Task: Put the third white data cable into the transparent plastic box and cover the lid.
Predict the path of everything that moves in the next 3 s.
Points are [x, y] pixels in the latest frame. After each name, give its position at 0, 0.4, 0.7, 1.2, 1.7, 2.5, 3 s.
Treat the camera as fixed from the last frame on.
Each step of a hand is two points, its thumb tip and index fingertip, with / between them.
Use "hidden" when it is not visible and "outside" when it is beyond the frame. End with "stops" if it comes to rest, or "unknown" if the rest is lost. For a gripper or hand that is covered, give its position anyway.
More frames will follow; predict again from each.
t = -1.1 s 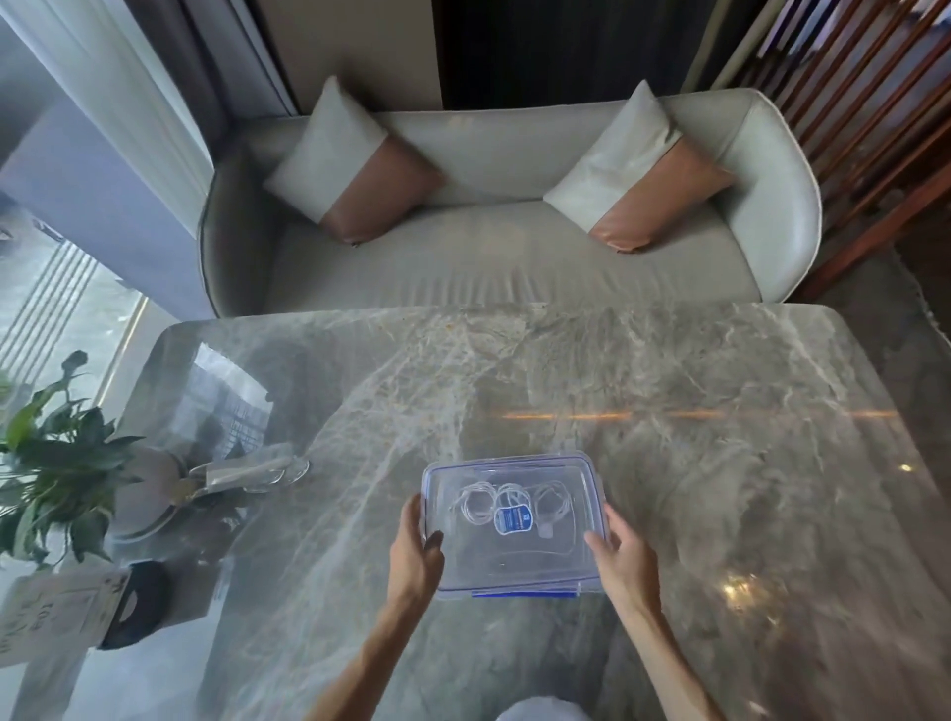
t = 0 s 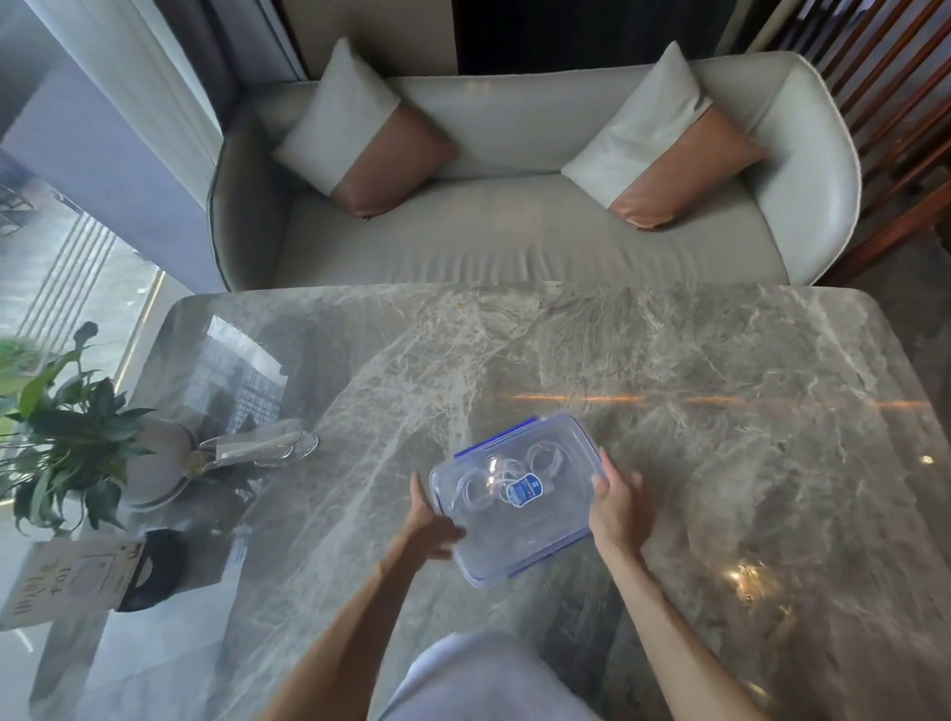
transparent plastic box with blue-clip lid: [520, 498] [501, 501] [503, 500] [504, 499] [510, 500] [479, 487] [493, 434]
left hand: [459, 531]/[433, 475] [491, 631]/[479, 603] [451, 501]/[447, 498] [457, 502]/[455, 506] [462, 510]/[458, 508] [474, 563]/[475, 522] [498, 484]/[479, 437]
right hand: [600, 477]/[605, 452] [526, 500]/[591, 472] [525, 507]/[581, 490] [524, 503]/[575, 495] [530, 508]/[566, 510] [501, 473]/[514, 439] [510, 475]/[516, 432]

